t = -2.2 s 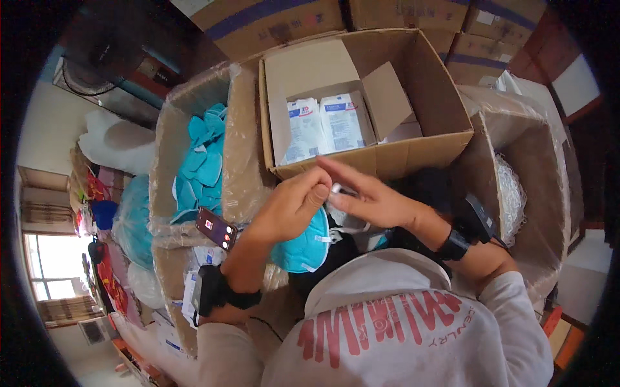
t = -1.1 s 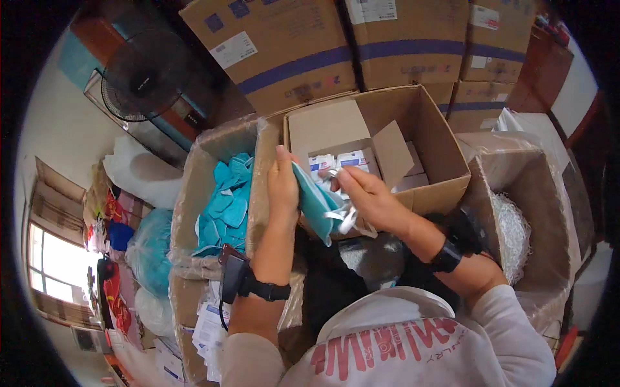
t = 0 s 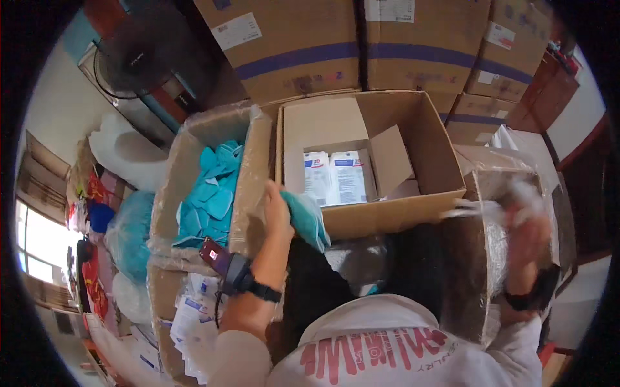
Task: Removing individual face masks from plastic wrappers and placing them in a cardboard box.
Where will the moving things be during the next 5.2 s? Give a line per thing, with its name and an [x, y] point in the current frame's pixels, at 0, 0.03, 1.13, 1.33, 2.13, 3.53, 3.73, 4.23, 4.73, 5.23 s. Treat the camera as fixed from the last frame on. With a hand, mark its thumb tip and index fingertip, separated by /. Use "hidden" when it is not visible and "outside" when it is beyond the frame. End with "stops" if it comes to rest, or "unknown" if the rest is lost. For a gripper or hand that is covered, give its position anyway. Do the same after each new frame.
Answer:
white elastic mask straps: [489, 208] [508, 209] hidden hidden hidden hidden hidden hidden hidden hidden
white printed plastic mask wrappers: [316, 176] [316, 176] [315, 163] [311, 169] [348, 196] [341, 276] [341, 268] [332, 264] [337, 267] [156, 265]
teal face masks with white straps: hidden hidden hidden hidden hidden [330, 250] [345, 258] [386, 222] [381, 287] [492, 176]
left hand: [269, 180]/[289, 188] [268, 189]/[290, 197] [325, 196]/[325, 185] [299, 190]/[294, 179] [343, 184]/[346, 184] [309, 214]/[312, 217] [312, 216]/[313, 218] [304, 226]/[307, 225] [318, 239]/[320, 235] [142, 315]/[141, 314]
right hand: [454, 231]/[462, 226] [480, 227]/[487, 223] [338, 191]/[340, 191] [333, 189]/[337, 190] [387, 217]/[384, 196] [378, 328]/[388, 315] [386, 281]/[393, 261] [425, 190]/[421, 194] [357, 254]/[358, 248] [503, 188]/[495, 178]

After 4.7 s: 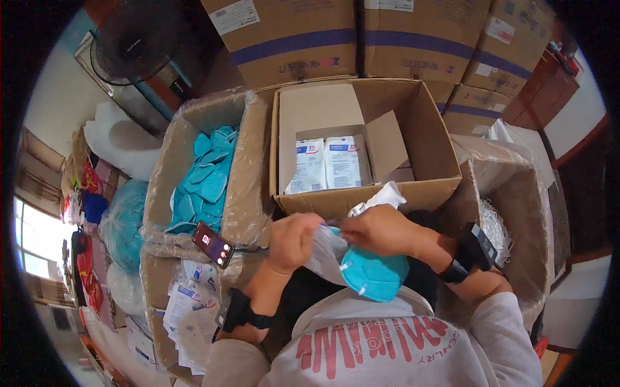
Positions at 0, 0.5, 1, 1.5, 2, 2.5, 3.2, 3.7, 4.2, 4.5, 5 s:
white printed plastic mask wrappers: [327, 250] [146, 257] [205, 283] hidden hidden hidden hidden hidden hidden hidden hidden
teal face masks with white straps: [374, 270] [483, 159] [436, 146] [387, 188] [429, 213] [364, 209] [353, 227] [354, 231] [342, 230] [342, 248] [347, 253]
left hand: [308, 220]/[309, 217] [134, 309]/[133, 309] [212, 298]/[202, 300] [289, 232]/[306, 229] [339, 234]/[343, 233] [324, 201]/[338, 195] [336, 213]/[342, 206] [338, 220]/[346, 213] [333, 219]/[337, 215] [334, 233]/[335, 223] [360, 207]/[349, 206]
right hand: [348, 236]/[349, 230] [495, 171]/[486, 161] [457, 164]/[446, 161] [409, 187]/[401, 195] [446, 194]/[427, 202] [390, 218]/[381, 224] [373, 234]/[364, 245] [371, 240]/[366, 252] [386, 223]/[392, 198] [357, 236]/[361, 229] [353, 233]/[360, 227]

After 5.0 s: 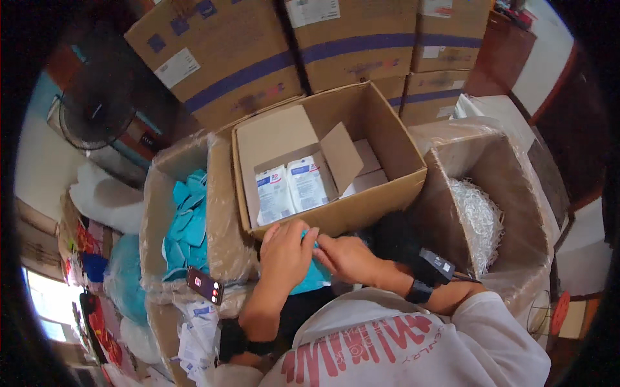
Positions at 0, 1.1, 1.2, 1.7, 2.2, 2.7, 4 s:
teal face masks with white straps: [313, 274] [302, 327] [312, 313] [283, 350] [296, 340] [309, 329] [221, 244]
left hand: [314, 230]/[305, 231] [333, 301]/[340, 295] [317, 276]/[327, 270] [342, 328]/[342, 332] [344, 343]/[348, 339] [322, 303]/[327, 312] [196, 202]/[212, 208]
right hand: [315, 254]/[323, 246] [335, 263]/[338, 275] [332, 274]/[333, 284] [354, 323]/[359, 317] [407, 320]/[415, 320] [461, 239]/[463, 252] [319, 281]/[319, 296]

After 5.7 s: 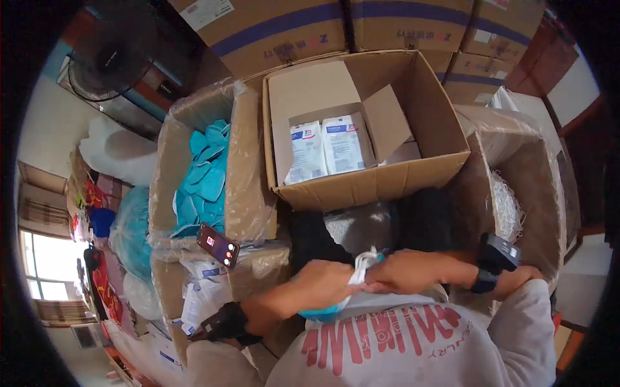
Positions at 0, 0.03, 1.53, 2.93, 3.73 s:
teal face masks with white straps: [325, 309] [328, 311] [310, 257] [321, 199] [324, 175]
left hand: [362, 282]/[349, 280] [367, 288]/[355, 284] [307, 203]/[311, 217] [275, 138]/[298, 159] [292, 113]/[308, 133]
right hand: [374, 293]/[375, 286] [380, 294]/[381, 288] [335, 261]/[331, 260] [344, 176]/[330, 194] [293, 251]/[307, 243]

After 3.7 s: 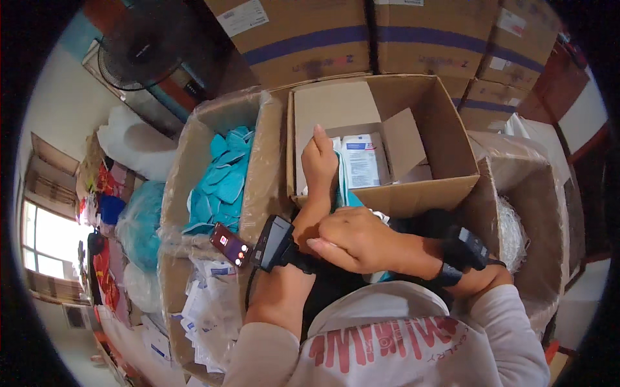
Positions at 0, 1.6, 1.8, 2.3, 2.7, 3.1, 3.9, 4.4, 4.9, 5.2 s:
white printed plastic mask wrappers: [361, 161] [361, 158] [362, 160] [361, 154] [357, 155] [375, 138] [365, 207] [347, 255] [345, 289] [357, 297]
left hand: [321, 126]/[333, 146] [354, 185]/[349, 176] [353, 187]/[347, 176] [353, 189]/[346, 176] [345, 181]/[340, 174] [329, 158]/[336, 164] [364, 196]/[364, 179] [357, 232]/[353, 226] [365, 252]/[359, 258] [364, 263]/[361, 271]
right hand: [316, 249]/[328, 244] [369, 166]/[383, 162] [371, 169]/[386, 165] [372, 169]/[376, 169] [367, 164]/[373, 155] [395, 153]/[393, 145] [411, 191]/[418, 163] [388, 236]/[389, 234] [371, 260]/[377, 253] [377, 272]/[377, 267]

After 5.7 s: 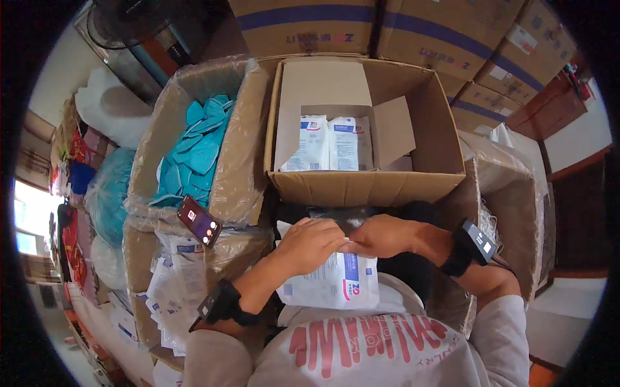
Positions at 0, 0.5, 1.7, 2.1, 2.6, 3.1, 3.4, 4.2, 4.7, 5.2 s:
white printed plastic mask wrappers: [329, 278] [347, 290] [345, 278] [346, 261] [343, 252] [337, 263] [342, 252] [329, 216] [148, 272] [178, 263]
teal face masks with white straps: hidden hidden [326, 286] [331, 271] [357, 218] [346, 243] [341, 208] [353, 267] [453, 157] [406, 170]
left hand: [344, 241]/[337, 240] [345, 252]/[345, 257] [346, 239]/[346, 249] [325, 214]/[327, 227] [314, 198]/[316, 203] [317, 209]/[314, 213] [313, 203]/[311, 208] [314, 207]/[311, 209] [124, 285]/[124, 287] [207, 280]/[190, 269]
right hand: [346, 252]/[357, 249] [352, 266]/[360, 259] [359, 295]/[367, 289] [369, 305]/[384, 298] [371, 234]/[366, 226] [350, 241]/[346, 232] [361, 205]/[359, 201] [335, 229]/[342, 226] [468, 160]/[457, 151] [431, 164]/[420, 166]

